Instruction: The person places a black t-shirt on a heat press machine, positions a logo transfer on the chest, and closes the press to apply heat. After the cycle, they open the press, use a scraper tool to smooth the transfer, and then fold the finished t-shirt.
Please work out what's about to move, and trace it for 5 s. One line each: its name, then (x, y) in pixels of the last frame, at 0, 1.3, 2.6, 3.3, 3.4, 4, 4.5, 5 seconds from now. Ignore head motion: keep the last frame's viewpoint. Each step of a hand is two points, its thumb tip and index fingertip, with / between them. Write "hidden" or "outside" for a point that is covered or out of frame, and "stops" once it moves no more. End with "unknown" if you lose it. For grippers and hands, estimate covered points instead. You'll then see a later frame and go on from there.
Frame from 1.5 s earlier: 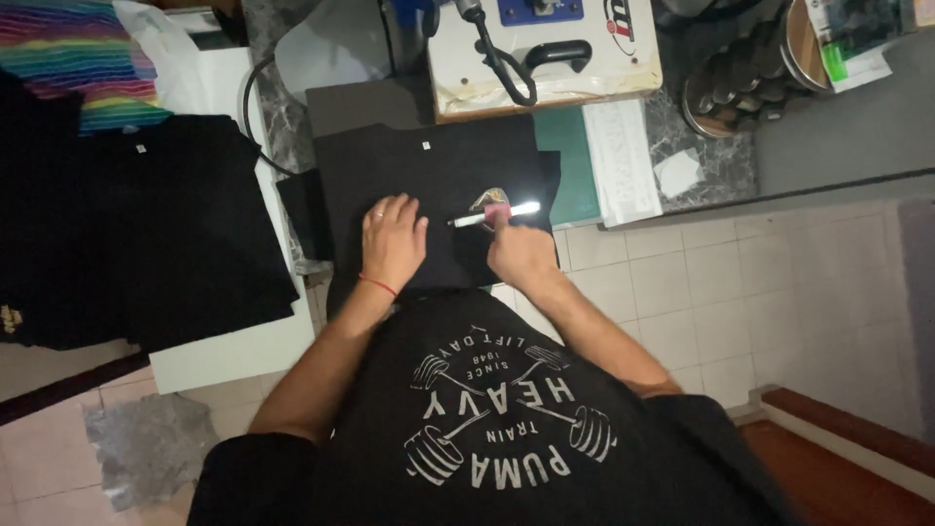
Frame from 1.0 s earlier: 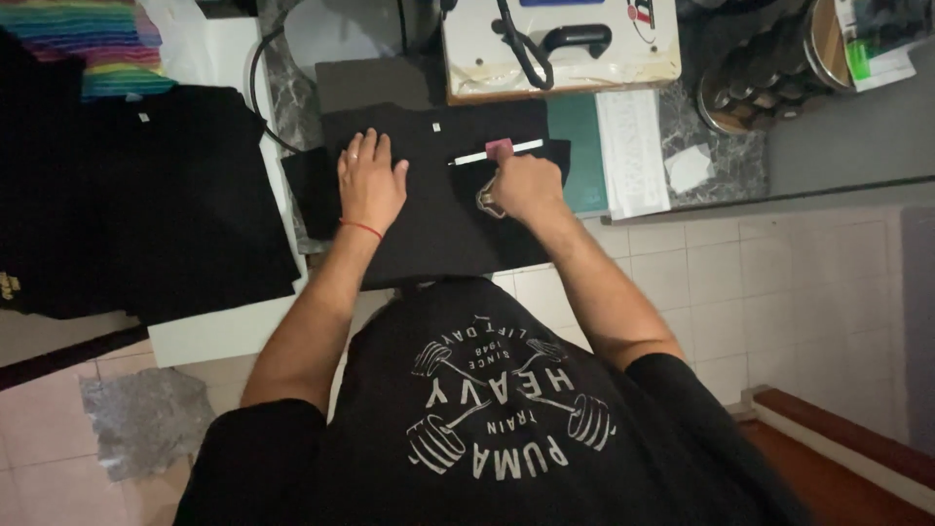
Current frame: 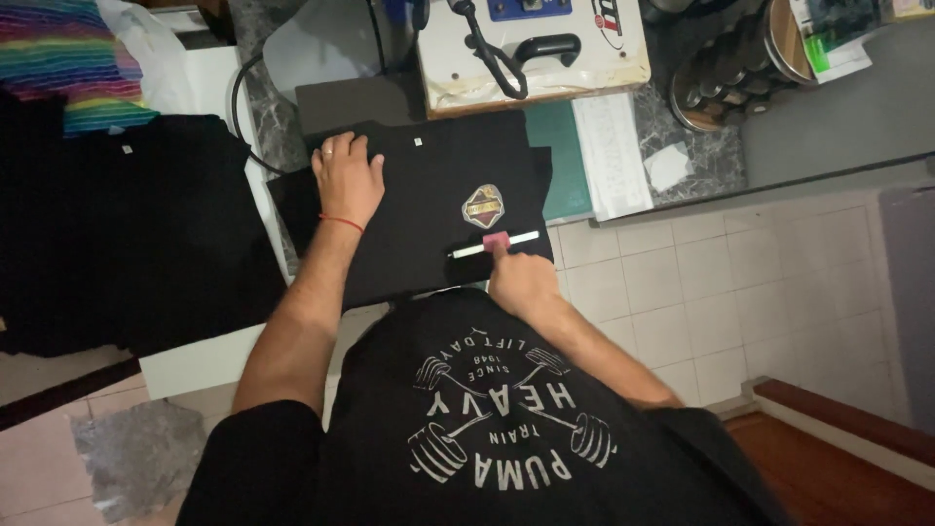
pink-handled roller: (497, 245) (524, 199) (482, 207) (517, 206) (500, 210) (437, 224) (577, 193) (569, 150)
left hand: (380, 160)/(363, 141) (383, 190)/(371, 173) (406, 210)/(396, 193) (397, 213)/(389, 196) (398, 214)/(390, 196) (406, 210)/(398, 194) (417, 216)/(411, 198) (420, 218)/(412, 199)
right hand: (498, 274)/(500, 247) (530, 191)/(534, 189) (490, 196)/(498, 196) (525, 197)/(533, 195) (509, 202)/(517, 200) (448, 216)/(456, 215) (590, 187)/(596, 190) (564, 170)/(573, 153)

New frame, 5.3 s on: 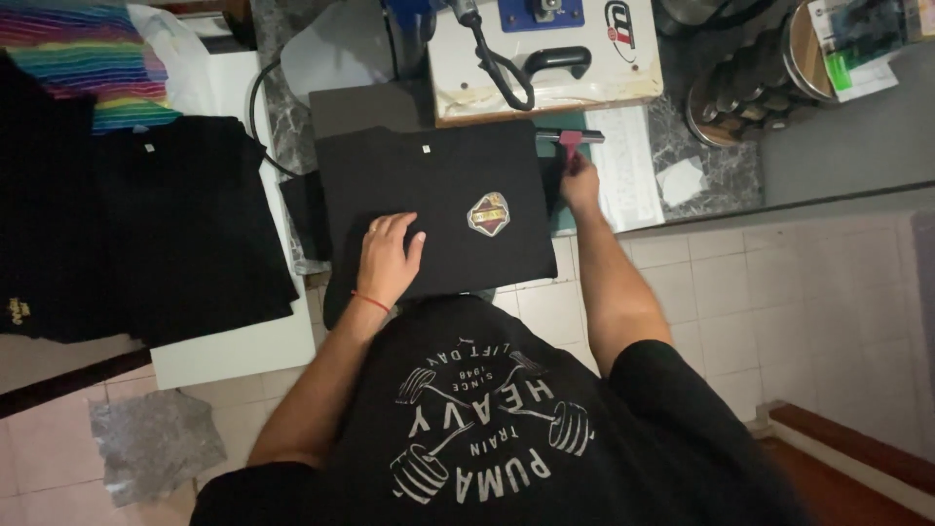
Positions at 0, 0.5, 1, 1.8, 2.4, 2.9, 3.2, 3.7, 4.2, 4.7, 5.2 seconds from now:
left hand: (422, 233)/(416, 213) (419, 228)/(414, 211) (432, 233)/(428, 217) (445, 234)/(443, 220) stops
right hand: (565, 171)/(572, 151) (555, 176)/(560, 160) (510, 203)/(504, 188) (500, 201)/(500, 189) (504, 197)/(501, 193) (493, 196)/(499, 186) (500, 191)/(497, 189) (500, 186)/(498, 188) (502, 184)/(497, 189) (501, 188)/(497, 192) (495, 195)/(497, 195)

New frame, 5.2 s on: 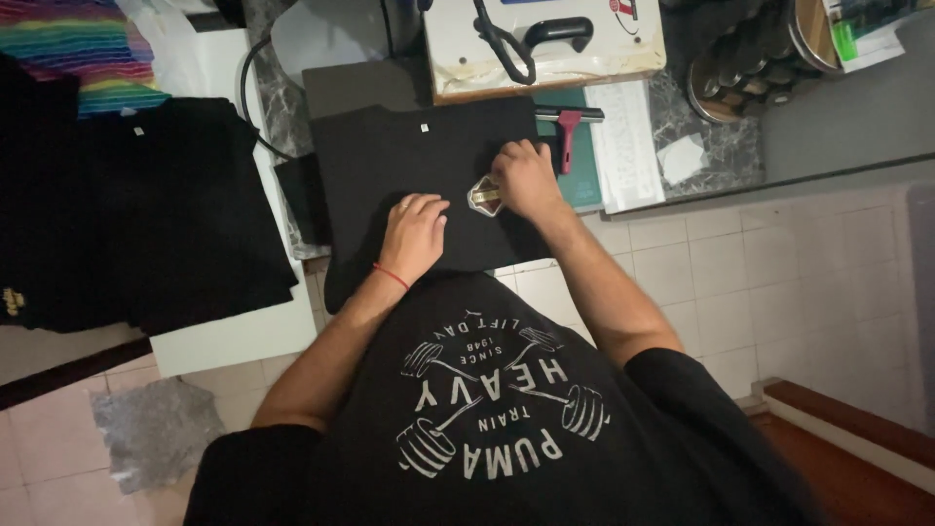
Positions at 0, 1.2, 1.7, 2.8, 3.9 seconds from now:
pink-handled roller: (570, 124) (570, 124) (570, 124) (549, 197) (500, 192)
clear transfer film: (486, 196) (495, 226) (588, 187) (587, 172) (587, 172)
left hand: (444, 217)/(448, 204) (460, 213)/(462, 199) (508, 221)/(499, 176) (444, 202)/(431, 174) (423, 191)/(426, 169)
right hand: (495, 175)/(498, 175) (511, 247)/(518, 247) (610, 189)/(612, 189) (555, 220)/(563, 206) (505, 214)/(507, 200)

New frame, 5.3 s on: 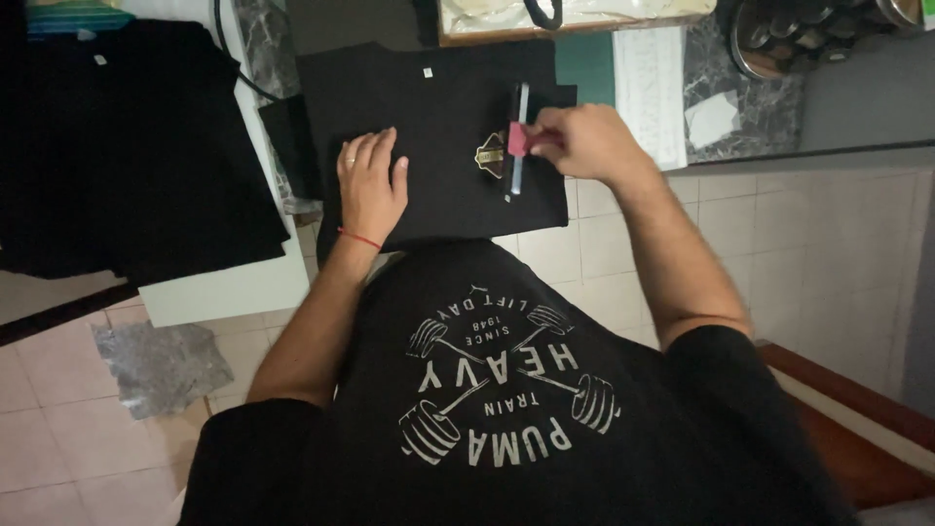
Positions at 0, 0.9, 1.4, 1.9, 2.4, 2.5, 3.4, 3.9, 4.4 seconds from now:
pink-handled roller: (522, 140) (484, 156) (574, 140) (624, 99) (616, 88) stops
black t-shirt with chest logo: (434, 145) (434, 145) (434, 145) (434, 145) (434, 145) (438, 148) (428, 162) (436, 206) (422, 256)
left hand: (404, 159)/(394, 129) (409, 160)/(399, 132) (429, 166)/(423, 140) (512, 224)/(508, 187) (315, 200)/(307, 199) (310, 215)/(329, 218) (299, 252)/(299, 247) (255, 242)/(179, 196) (190, 276)/(168, 256)
right hand: (533, 149)/(537, 134) (496, 167)/(492, 153) (589, 148)/(587, 132) (624, 111)/(633, 97) (584, 158)/(577, 159) (575, 177)/(549, 181) (568, 244)/(567, 242) (654, 179)/(678, 150) (703, 194)/(710, 183)

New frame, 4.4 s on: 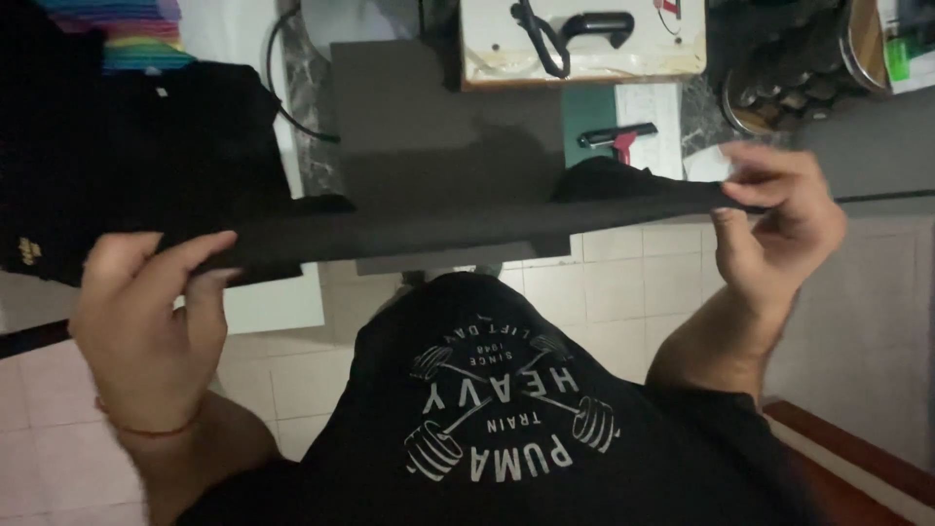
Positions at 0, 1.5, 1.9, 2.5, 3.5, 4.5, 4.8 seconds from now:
black t-shirt with chest logo: (460, 226) outside (39, 164) (72, 156) stops
plain black t-shirt: (200, 153) (200, 153) (200, 153) (200, 153) (179, 172) (439, 173) (480, 145)
left hand: (237, 254)/(222, 232) outside (106, 266)/(104, 254) (262, 247)/(254, 220) (239, 213)/(241, 209) (366, 174)/(323, 126) (424, 128)/(402, 87)

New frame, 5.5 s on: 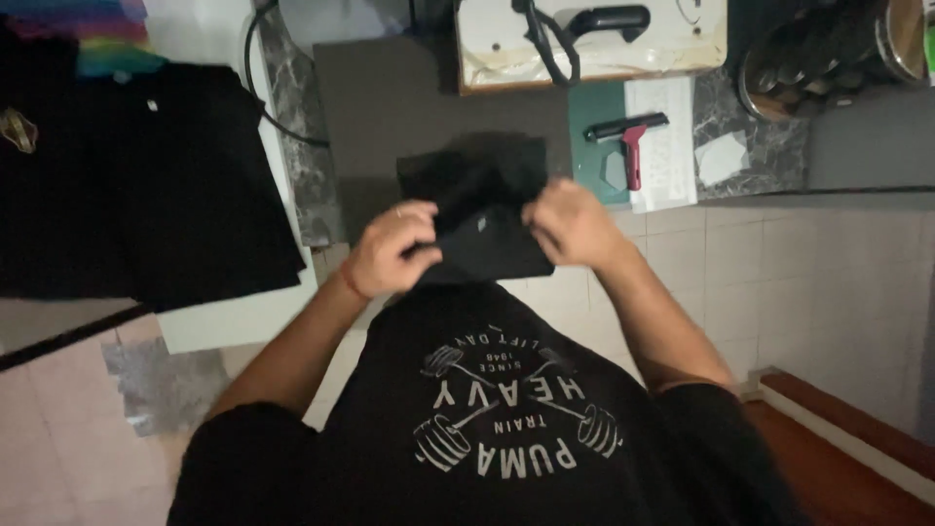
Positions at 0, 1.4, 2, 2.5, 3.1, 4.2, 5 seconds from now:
plain black t-shirt: (476, 212) (489, 274) (507, 290) (494, 288) (519, 330) (558, 488) (542, 392)
left hand: (446, 253)/(432, 242) (432, 308)/(415, 317) (447, 302)/(471, 270) (454, 282)/(459, 282) (426, 334)/(417, 317) (455, 343)/(456, 347) (515, 353)/(498, 367)
right hand: (528, 228)/(530, 222) (562, 362)/(566, 354) (531, 296)/(554, 247) (520, 284)/(525, 269) (632, 291)/(622, 281) (636, 469)/(618, 470) (556, 365)/(539, 338)

